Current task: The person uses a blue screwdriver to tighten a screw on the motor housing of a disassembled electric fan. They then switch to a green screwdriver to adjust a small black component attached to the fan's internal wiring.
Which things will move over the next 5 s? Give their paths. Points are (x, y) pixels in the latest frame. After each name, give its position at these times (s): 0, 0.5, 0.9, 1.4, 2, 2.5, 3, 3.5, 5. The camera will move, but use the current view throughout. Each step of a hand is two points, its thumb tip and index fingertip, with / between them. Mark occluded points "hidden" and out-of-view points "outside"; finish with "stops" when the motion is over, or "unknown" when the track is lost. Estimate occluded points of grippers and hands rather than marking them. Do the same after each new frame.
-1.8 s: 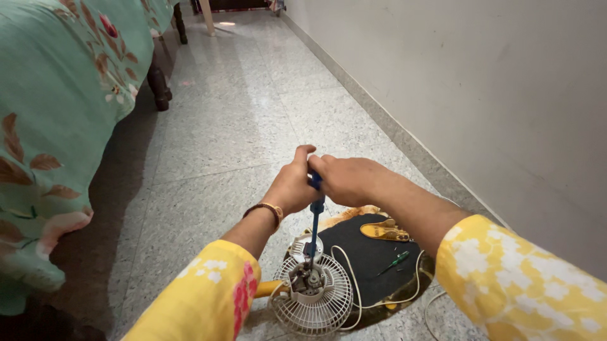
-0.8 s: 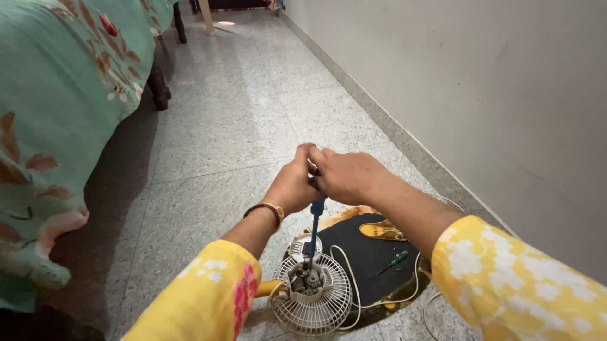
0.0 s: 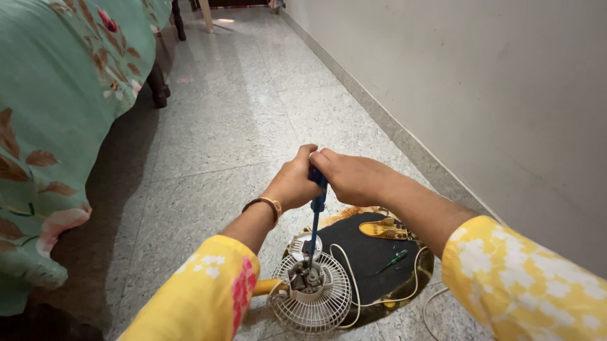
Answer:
blue screwdriver: (317, 210) (325, 217) (321, 210) (319, 211) (322, 201) (375, 195) (419, 149) (339, 233) (323, 249)
left hand: (320, 188)/(316, 148) (338, 202)/(325, 184) (324, 189)/(317, 160) (328, 185)/(320, 154) (332, 177)/(320, 162) (385, 161)/(383, 142) (418, 146)/(418, 133) (344, 200)/(337, 180) (334, 209)/(319, 193)
right hand: (336, 180)/(317, 165) (325, 177)/(350, 183) (338, 178)/(329, 168) (323, 174)/(324, 161) (333, 170)/(332, 157) (390, 155)/(399, 141) (433, 143)/(438, 127) (354, 193)/(356, 178) (343, 210)/(337, 191)

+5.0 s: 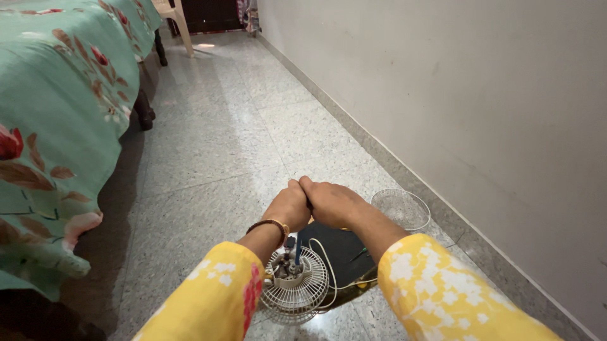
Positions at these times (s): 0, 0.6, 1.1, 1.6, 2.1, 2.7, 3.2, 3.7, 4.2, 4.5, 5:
left hand: (307, 206)/(295, 194) (308, 206)/(294, 193) (307, 208)/(293, 194) (312, 212)/(299, 196) (313, 220)/(307, 204) (312, 214)/(309, 200) (310, 214)/(308, 200) (311, 215)/(309, 201) (311, 215)/(309, 201) (312, 214)/(305, 201) (312, 217)/(302, 201)
right hand: (312, 205)/(308, 190) (312, 204)/(307, 191) (314, 203)/(308, 192) (314, 204)/(311, 191) (317, 206)/(322, 206) (315, 210)/(319, 206) (317, 206)/(317, 203) (314, 210)/(317, 205) (317, 208)/(317, 205) (314, 204)/(314, 194) (314, 213)/(312, 198)

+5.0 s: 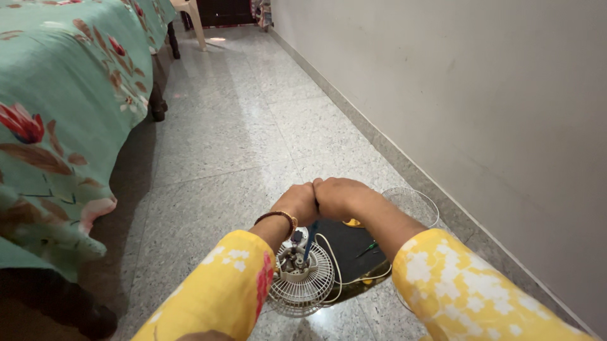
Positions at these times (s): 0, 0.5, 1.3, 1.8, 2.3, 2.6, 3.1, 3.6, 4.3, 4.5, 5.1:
left hand: (323, 211)/(313, 195) (323, 212)/(315, 201) (326, 211)/(321, 192) (321, 207)/(311, 182) (317, 201)/(314, 170) (319, 195)/(313, 167) (324, 206)/(321, 176) (325, 206)/(323, 178) (316, 206)/(315, 176) (324, 219)/(316, 182) (320, 213)/(318, 187)
right hand: (325, 207)/(323, 192) (325, 198)/(326, 191) (326, 203)/(331, 203) (316, 211)/(318, 195) (322, 202)/(321, 188) (326, 203)/(322, 191) (326, 205)/(332, 203) (330, 204)/(333, 202) (324, 212)/(325, 207) (329, 218)/(329, 212) (332, 207)/(337, 206)

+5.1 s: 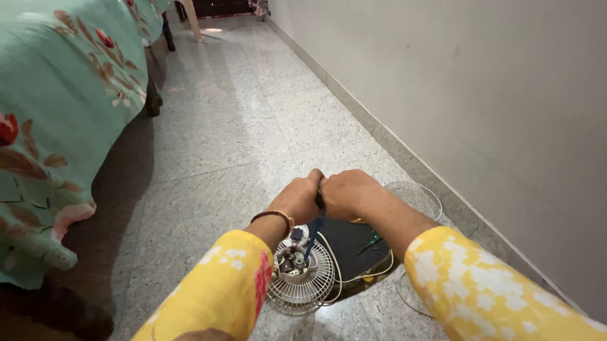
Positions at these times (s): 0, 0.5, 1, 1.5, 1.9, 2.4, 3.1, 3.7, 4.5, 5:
blue screwdriver: (317, 223) (315, 226) (316, 225) (317, 229) (320, 229) (326, 208) (318, 189) (317, 190) (318, 195) (318, 203)
left hand: (321, 209)/(318, 182) (322, 217)/(317, 190) (324, 207)/(319, 186) (323, 221)/(323, 197) (326, 223)/(321, 198) (321, 214)/(320, 200) (322, 186)/(311, 182) (321, 186)/(309, 183) (320, 189)/(308, 183) (314, 193)/(309, 184)
right hand: (332, 203)/(338, 201) (329, 205)/(330, 203) (328, 206)/(335, 203) (328, 205)/(334, 201) (331, 205)/(332, 203) (332, 195)/(337, 184) (321, 187)/(321, 176) (320, 187)/(319, 177) (321, 186)/(317, 177) (333, 187)/(319, 180)

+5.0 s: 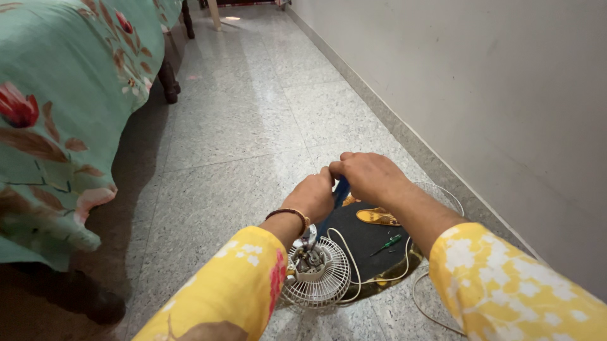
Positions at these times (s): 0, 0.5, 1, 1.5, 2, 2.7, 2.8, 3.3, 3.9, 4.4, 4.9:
blue screwdriver: (337, 202) (337, 197) (328, 208) (328, 207) (327, 206) (327, 207) (327, 207) (327, 208) (320, 217) (322, 207) (325, 208)
right hand: (354, 186)/(339, 178) (351, 178)/(334, 175) (349, 178)/(333, 174) (344, 178)/(329, 174) (345, 179)/(328, 174) (343, 181)/(328, 177) (344, 181)/(328, 177) (344, 181)/(328, 177) (331, 172)/(331, 164) (339, 184)/(331, 170) (328, 178)/(343, 181)

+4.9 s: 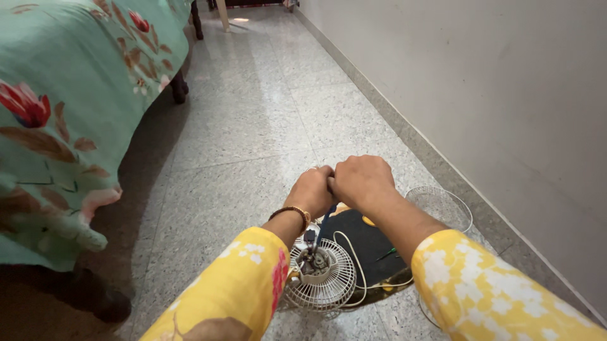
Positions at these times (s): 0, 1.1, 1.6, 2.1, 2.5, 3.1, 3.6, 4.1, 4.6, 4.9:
blue screwdriver: (329, 211) (329, 209) (332, 214) (325, 209) (327, 210) (323, 217) (318, 220) (326, 203) stops
left hand: (336, 188)/(334, 178) (330, 186)/(331, 163) (346, 196)/(337, 178) (334, 189)/(328, 160) (338, 187)/(332, 175) (337, 186)/(337, 179) (338, 192)/(330, 172) (327, 183)/(326, 157) (327, 182)/(325, 149) (319, 186)/(327, 148)
right hand: (333, 181)/(348, 185) (338, 183)/(342, 170) (343, 189)/(349, 184) (335, 186)/(338, 174) (328, 181)/(340, 170) (331, 180)/(350, 186) (336, 182)/(342, 176) (341, 179)/(335, 170) (329, 177)/(337, 167) (333, 175)/(331, 165)

